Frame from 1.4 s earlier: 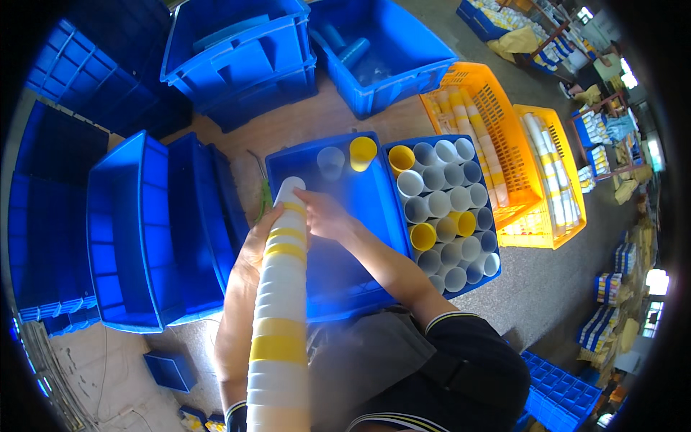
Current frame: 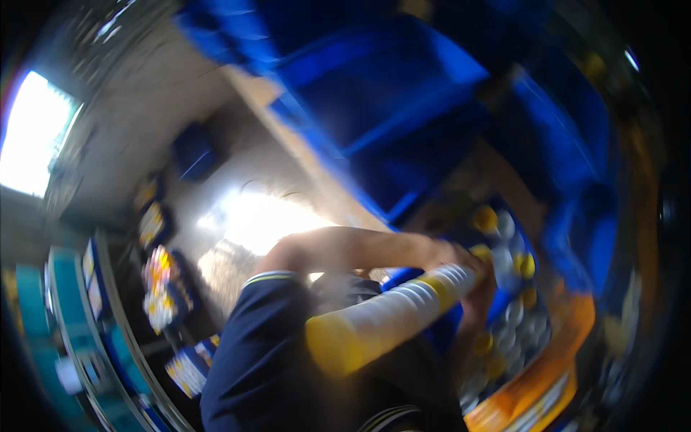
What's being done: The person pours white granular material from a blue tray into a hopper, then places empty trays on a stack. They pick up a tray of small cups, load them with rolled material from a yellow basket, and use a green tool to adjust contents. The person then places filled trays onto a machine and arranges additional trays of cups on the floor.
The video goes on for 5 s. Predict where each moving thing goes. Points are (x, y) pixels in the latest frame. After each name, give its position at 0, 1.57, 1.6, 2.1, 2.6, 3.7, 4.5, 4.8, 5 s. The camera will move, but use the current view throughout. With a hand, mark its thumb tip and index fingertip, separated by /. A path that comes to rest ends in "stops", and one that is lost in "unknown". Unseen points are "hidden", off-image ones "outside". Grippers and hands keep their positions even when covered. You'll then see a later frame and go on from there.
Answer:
stack of white and yellow cups: (394, 311) (381, 281) (383, 280) (370, 279) (388, 287) (387, 297) (363, 300) (374, 322) (389, 288)
left hand: (455, 287)/(470, 286) (444, 267)/(425, 283) (443, 268)/(424, 285) (419, 284)/(408, 294) (426, 281)/(412, 298) (413, 291)/(397, 304) (349, 305)/(370, 291) (360, 305)/(385, 301) (378, 268)/(390, 267)
right hand: (481, 266)/(479, 252) (468, 269)/(452, 258) (464, 270)/(449, 259) (444, 285)/(433, 272) (458, 298)/(445, 283) (440, 322)/(433, 307) (414, 311)/(416, 302) (432, 316)/(437, 314) (433, 315)/(438, 315)

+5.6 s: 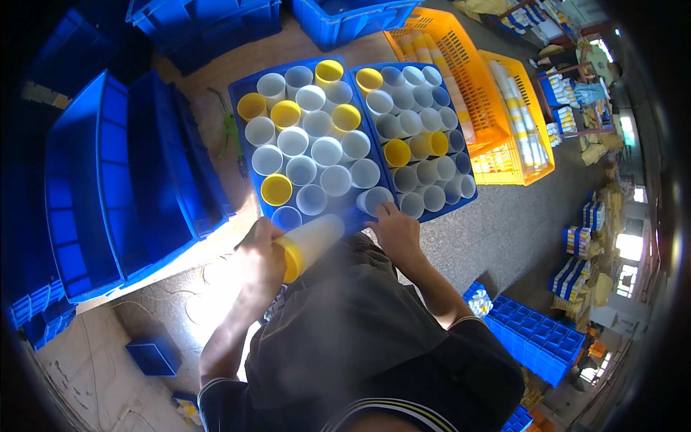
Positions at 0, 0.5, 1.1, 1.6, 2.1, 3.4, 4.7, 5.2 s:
stack of white and yellow cups: (308, 245) (317, 225) hidden hidden hidden hidden hidden hidden
blue tray of white and yellow cups: (308, 146) (308, 146) (308, 146) (309, 152) (310, 265) (344, 366) (309, 397) (311, 399)
green air blow gun: (230, 130) (230, 130) (230, 130) (230, 130) (230, 130) (298, 353) (290, 410) (303, 395)
left hand: (271, 243)/(275, 236) (282, 231)/(290, 217) (268, 268)/(269, 255) (329, 226)/(321, 218) (322, 352)/(318, 349) (380, 371)/(387, 366) (339, 401)/(344, 397) (342, 401)/(346, 396)
right hand: (365, 226)/(375, 214) (356, 216)/(370, 176) (293, 247)/(284, 201) (260, 71)/(271, 52) (226, 119)/(238, 114) (309, 361)/(297, 350) (296, 416)/(285, 408) (306, 401)/(293, 394)

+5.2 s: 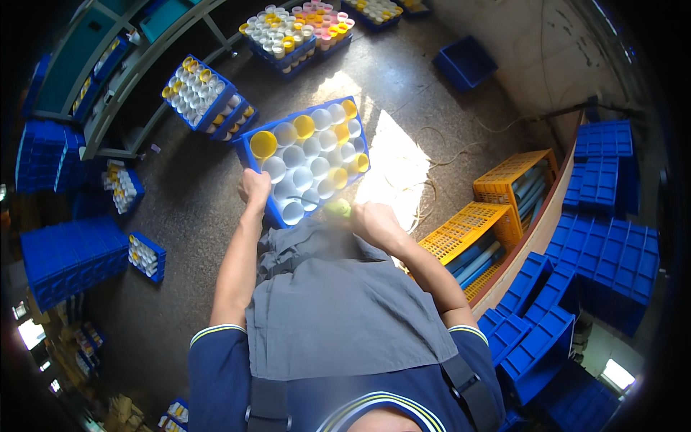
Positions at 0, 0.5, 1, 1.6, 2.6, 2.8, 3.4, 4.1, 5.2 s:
blue tray of white and yellow cups: (307, 160) (307, 155) (305, 154) (299, 152) (274, 55) (265, 39) outside outside outside
green air blow gun: (338, 207) (395, 162) (405, 174) (366, 202) (370, 59) (322, 44) outside outside outside
left hand: (262, 174)/(258, 178) (255, 183)/(252, 192) (251, 184)/(247, 194) (254, 168)/(251, 174) (237, 93)/(233, 105) (231, 80)/(226, 93) (237, 28)/(231, 39) (251, 3)/(243, 12) (218, 6)/(224, 12)
right hand: (340, 219)/(357, 216) (389, 169)/(405, 177) (400, 178)/(413, 190) (363, 213)/(384, 220) (359, 60)/(380, 65) (319, 39)/(339, 38) outside outside outside

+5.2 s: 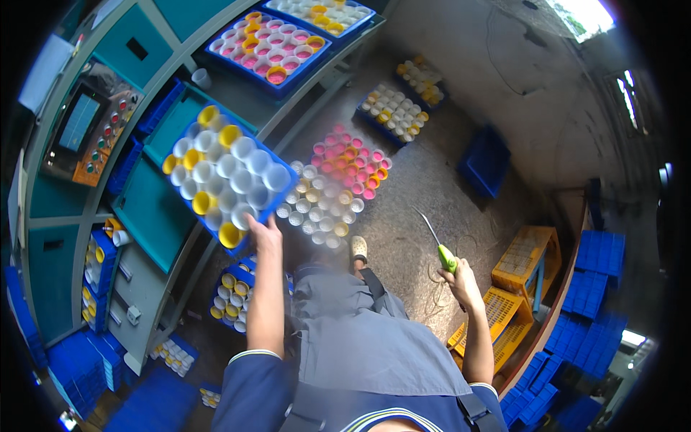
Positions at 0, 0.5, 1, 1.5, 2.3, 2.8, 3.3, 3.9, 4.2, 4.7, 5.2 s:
blue tray of white and yellow cups: (227, 176) (189, 134) stops
blue tray of white and yellow cups: hidden outside outside outside outside (441, 425) (441, 411) (441, 416) (440, 421) (435, 424) (427, 425)
green air blow gun: (447, 258) (452, 323) (418, 416) outside outside outside (447, 420) (471, 408) (463, 411) (447, 423) (432, 428)
left hand: (242, 211)/(250, 209) (305, 222)/(304, 230) (429, 294)/(425, 289) (440, 402)/(438, 400) (452, 426)/(454, 423) (427, 400)/(421, 395) (408, 398)/(402, 389) (401, 412)/(396, 404) (403, 416)/(397, 408) (404, 415)/(394, 409) (396, 413)/(388, 411)
right hand: (440, 271)/(450, 265) (445, 330)/(463, 329) (416, 411)/(419, 413) outside outside outside (444, 424)/(449, 421) (469, 411)/(474, 406) (460, 416)/(466, 409) (447, 427)/(453, 422) (434, 431)/(439, 427)

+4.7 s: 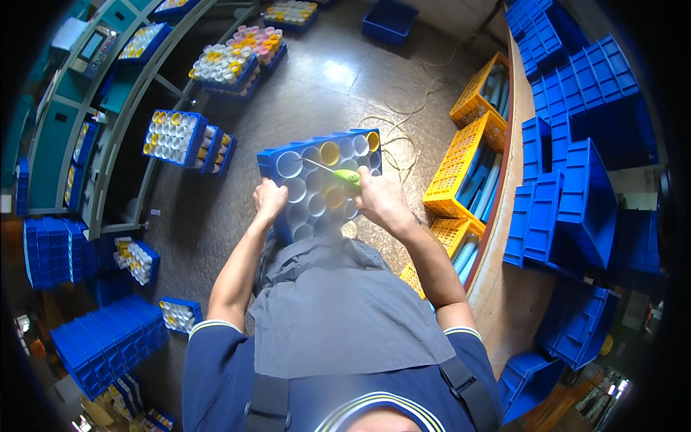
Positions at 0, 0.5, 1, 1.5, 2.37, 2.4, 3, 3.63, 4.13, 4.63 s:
blue tray of white and yellow cups: (322, 181) (308, 184) (298, 178) (286, 163) (279, 170) (279, 170) (274, 175) (278, 167) (277, 150) (225, 133)
green air blow gun: (348, 176) (337, 212) (375, 182) (387, 170) (332, 210) (331, 211) (313, 203) (357, 183) (405, 189) hidden
left hand: (281, 188)/(269, 183) (271, 189)/(265, 194) (253, 204)/(249, 212) (242, 200)/(242, 208) (246, 191)/(246, 199) (246, 192)/(247, 199) (246, 194)/(247, 200) (242, 198)/(243, 206) (235, 190)/(237, 195) (213, 184)/(215, 182)
right hand: (359, 195)/(366, 178) (349, 226)/(356, 213) (375, 191)/(387, 184) (381, 178)/(399, 174) (336, 219)/(348, 210) (336, 221)/(347, 212) (321, 213)/(329, 204) (361, 198)/(370, 187) (403, 198)/(417, 191) (436, 290)/(440, 287)

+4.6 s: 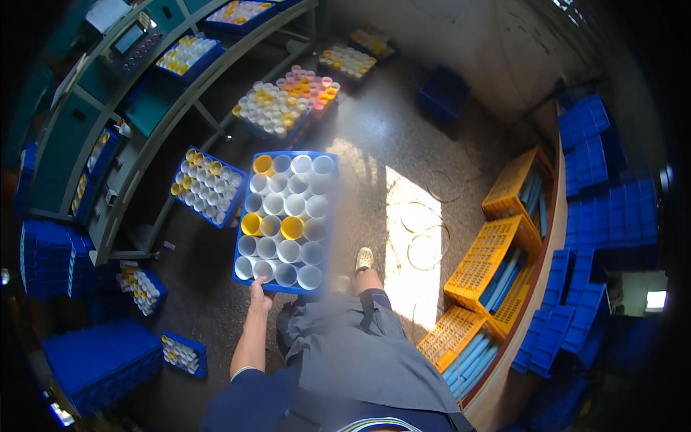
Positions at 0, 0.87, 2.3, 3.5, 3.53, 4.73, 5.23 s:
blue tray of white and yellow cups: (286, 221) (162, 127) (148, 85) (148, 85) (148, 85) (148, 85) hidden
blue tray of pink-filled cups: (240, 13) (240, 13) (240, 13) (240, 13) (240, 13) (269, 26) (301, 36)
left hand: (264, 273)/(265, 267) (167, 161)/(171, 160) (136, 81)/(129, 75) (298, 86)/(298, 92) (299, 82)/(299, 88) (293, 39)/(297, 45) (343, 61)/(343, 63)
right hand: (453, 382)/(456, 379) (406, 135)/(407, 139) (331, 102)/(336, 104) (398, 91)/(398, 94) (401, 90)/(403, 93) (275, 19)/(280, 22) (320, 34)/(325, 36)

